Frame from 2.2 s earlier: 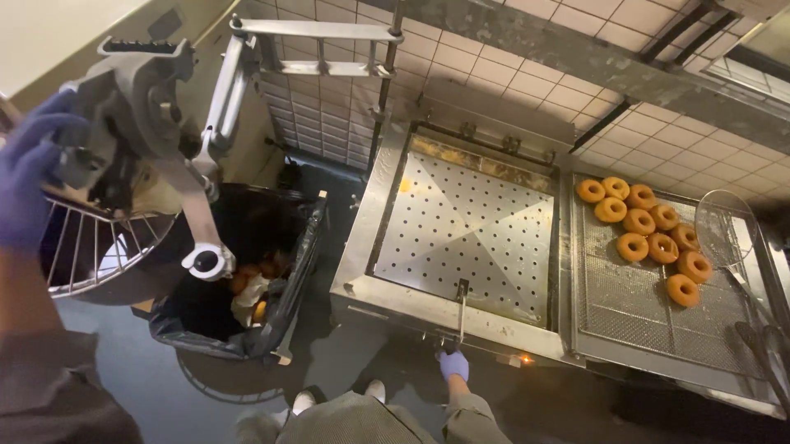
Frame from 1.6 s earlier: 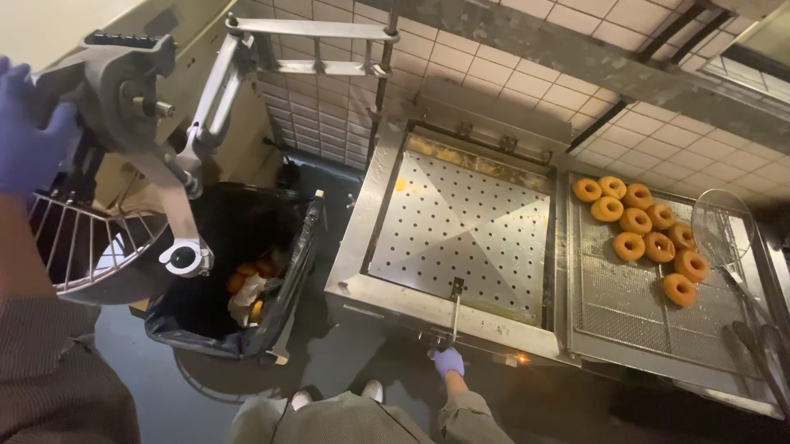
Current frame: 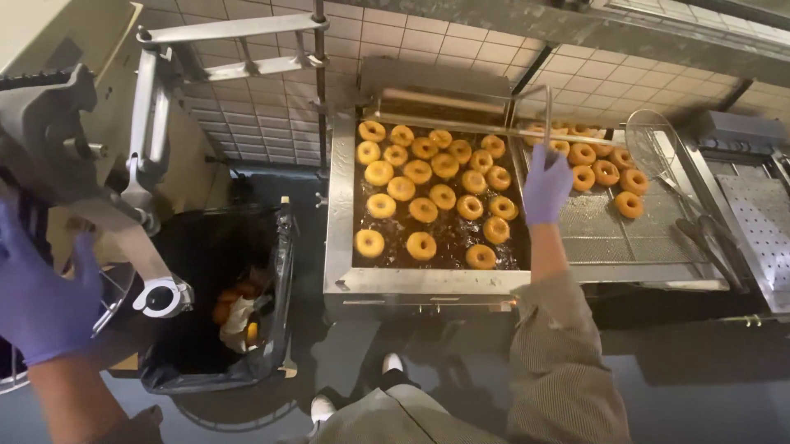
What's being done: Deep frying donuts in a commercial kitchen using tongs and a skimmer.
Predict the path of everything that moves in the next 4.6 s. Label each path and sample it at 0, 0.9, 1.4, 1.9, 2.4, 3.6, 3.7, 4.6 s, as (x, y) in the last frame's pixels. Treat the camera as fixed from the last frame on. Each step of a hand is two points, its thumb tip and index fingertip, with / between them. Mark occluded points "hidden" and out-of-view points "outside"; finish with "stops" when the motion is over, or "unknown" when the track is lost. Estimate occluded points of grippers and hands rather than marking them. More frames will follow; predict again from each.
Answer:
metal swing arm of donut depositor: (99, 203) (131, 202) stops
perforated metal fryer lid: (475, 117) (466, 21) (424, 77) stops
wire skimmer: (652, 146) (652, 146) (652, 146) (652, 146) (652, 146) (613, 134) (621, 135) (621, 167)
right hand: (538, 144)/(539, 157) (469, 7)/(475, 11) (446, 24)/(456, 1) (431, 43)/outside (482, 87)/(497, 45) (675, 213)/(681, 215) (681, 205)/(687, 213) (702, 243)/(700, 244)

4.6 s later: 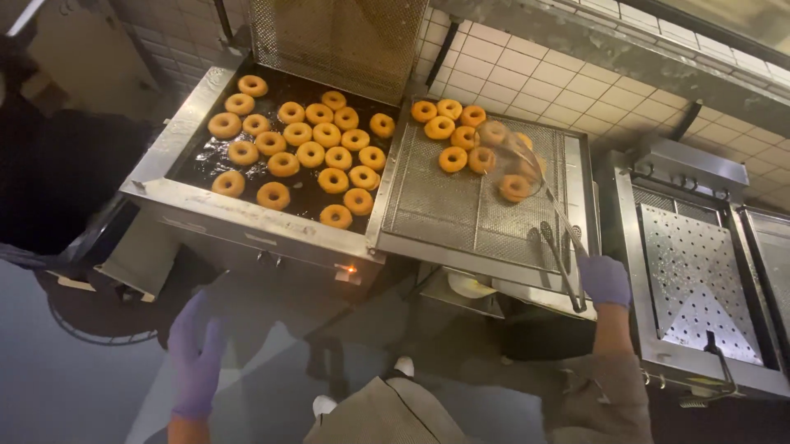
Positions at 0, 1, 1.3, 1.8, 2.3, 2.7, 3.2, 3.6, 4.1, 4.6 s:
wire skimmer: (516, 166) (381, 115) (353, 124) (354, 171) (304, 177) (254, 171) (270, 153) (356, 146) (359, 139) (323, 182)
scoop of fried donuts: hidden hidden hidden hidden (249, 152) (229, 143) (240, 122) (332, 111) (426, 145) (426, 145)
left hand: (218, 324)/(203, 298) (183, 235)/(176, 220) (167, 211)/(163, 196) (130, 205)/(130, 192) (124, 207)/(124, 194) (117, 204)/(117, 190) (126, 201)/(126, 188) (147, 192)/(151, 178) (160, 190)/(166, 176) (146, 199)/(148, 185)
right hand: (578, 264)/(582, 267) (448, 218)/(451, 222) (403, 225)/(407, 226) (410, 291)/(412, 299) (366, 280)/(365, 280) (328, 253)/(329, 258) (336, 263)/(335, 271) (386, 268)/(379, 275) (399, 266)/(397, 273) (387, 278)/(387, 287)

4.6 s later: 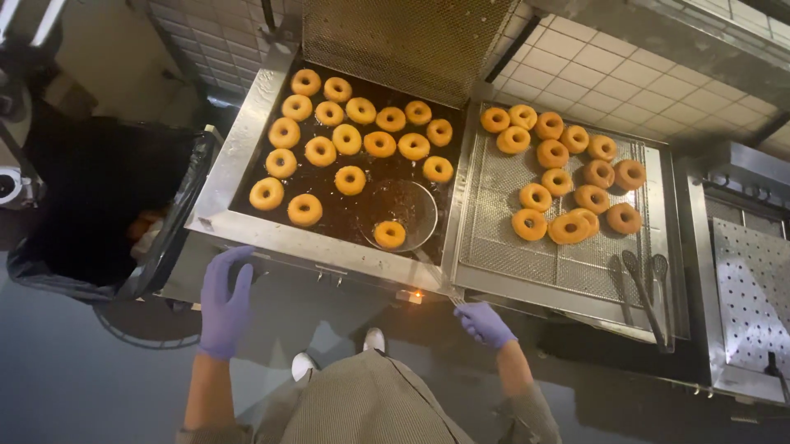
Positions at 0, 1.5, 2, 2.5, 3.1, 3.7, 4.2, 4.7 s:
wire skimmer: (400, 216) (510, 190) (435, 145) (361, 153) (342, 121) (516, 171) (405, 171) (398, 128)
scoop of fried donuts: hidden hidden hidden (328, 132) (334, 109) (528, 167) (544, 190) (544, 190)
left hand: (248, 270)/(247, 253) (256, 263)/(259, 246) (246, 271)/(247, 253) (196, 303)/(192, 285) (171, 318)/(169, 300) (250, 266)/(253, 249) (251, 269)/(256, 251) (188, 316)/(186, 298)
right hand: (459, 309)/(459, 318) (485, 284)/(484, 292) (447, 264)/(448, 261) (402, 226)/(397, 233) (378, 216)/(376, 221) (493, 269)/(497, 280) (436, 261)/(436, 267) (412, 195)/(410, 196)

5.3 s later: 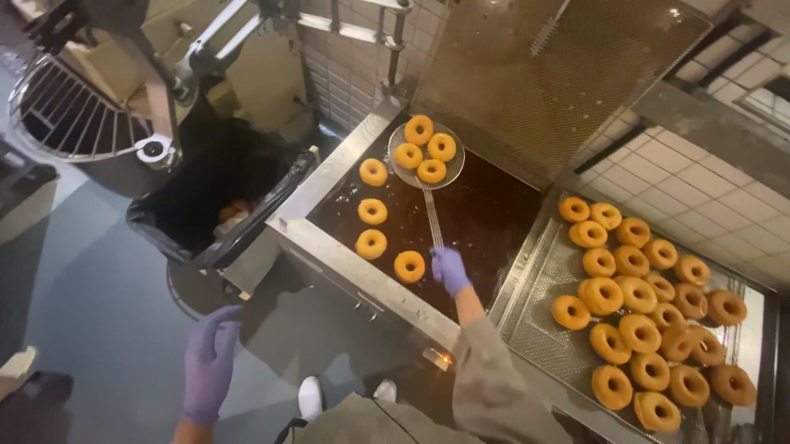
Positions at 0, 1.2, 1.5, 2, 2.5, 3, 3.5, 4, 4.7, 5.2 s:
wire skimmer: (426, 155) (558, 253) (599, 275) (488, 267) (428, 246) (403, 182) (436, 214) (705, 369) (786, 345) (741, 338)
scoop of fried donuts: (425, 150) (606, 307) hidden hidden hidden hidden hidden hidden hidden hidden
scoop of fried donuts: (381, 222) (381, 222) (381, 222) (381, 222) (416, 243) (394, 177) (437, 210) (695, 356) (637, 337) hidden
left hand: (235, 326)/(238, 310) (315, 299)/(324, 283) (307, 299)/(314, 283) (305, 302)/(311, 287) (279, 307)/(284, 291) (239, 317)/(244, 299) (281, 293)/(291, 281) (349, 314)/(361, 305) (468, 361)/(472, 345) (434, 371)/(437, 354)
right hand: (435, 248)/(432, 252) (529, 383)/(523, 390) (551, 387)/(551, 394) (528, 390)/(530, 398) (460, 344)/(458, 352) (422, 274)/(418, 282) (430, 349)/(424, 357) outside outside outside

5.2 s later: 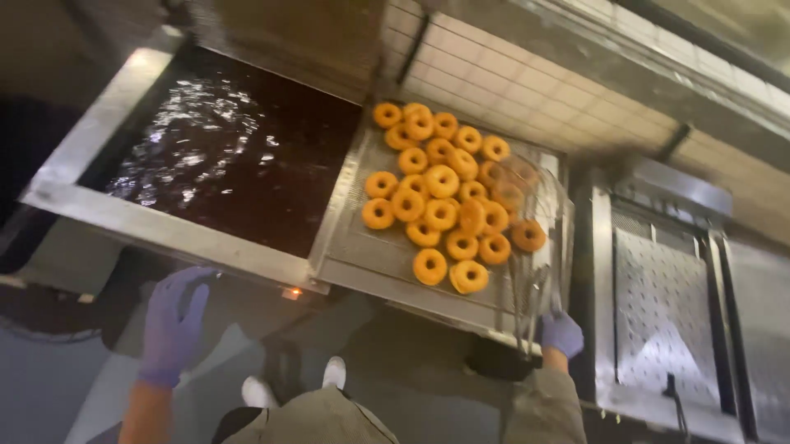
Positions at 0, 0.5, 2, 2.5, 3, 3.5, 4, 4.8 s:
wire skimmer: (528, 191) (502, 162) stops
left hand: (202, 290)/(204, 272) outside outside outside outside outside outside outside
right hand: (544, 313)/(553, 312) (335, 328)/(346, 324) outside outside outside outside outside outside

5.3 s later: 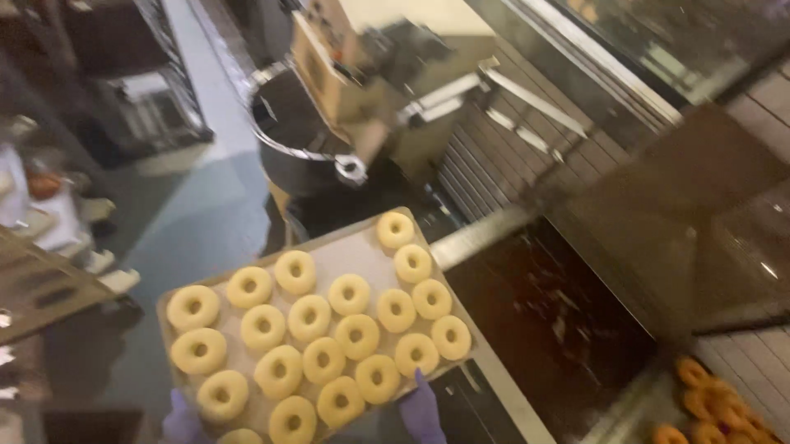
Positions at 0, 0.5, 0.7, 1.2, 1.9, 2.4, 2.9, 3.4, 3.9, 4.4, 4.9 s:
baking tray of raw donuts: (315, 335) outside outside (394, 436) (420, 440) (400, 441) outside outside (405, 442) (407, 440) (396, 441)
pair of raw donuts: (433, 347) outside outside (509, 432) outside outside (620, 436) outside stops
pair of raw donuts: (413, 305) (450, 378) (448, 363) (446, 363) (466, 366) (453, 367) (453, 369) (455, 371) (454, 363) (440, 375) (517, 351)
left hand: (203, 402)/(205, 392) outside outside outside outside outside outside outside outside outside outside
right hand: (413, 385)/(402, 377) outside/(443, 442) outside/(441, 440) (496, 375)/(499, 379) (492, 387)/(503, 381) (470, 419)/(478, 399) (523, 378)/(537, 365) (478, 387)/(481, 373) (459, 356)/(463, 350) (440, 375)/(449, 361) (514, 337)/(527, 324)

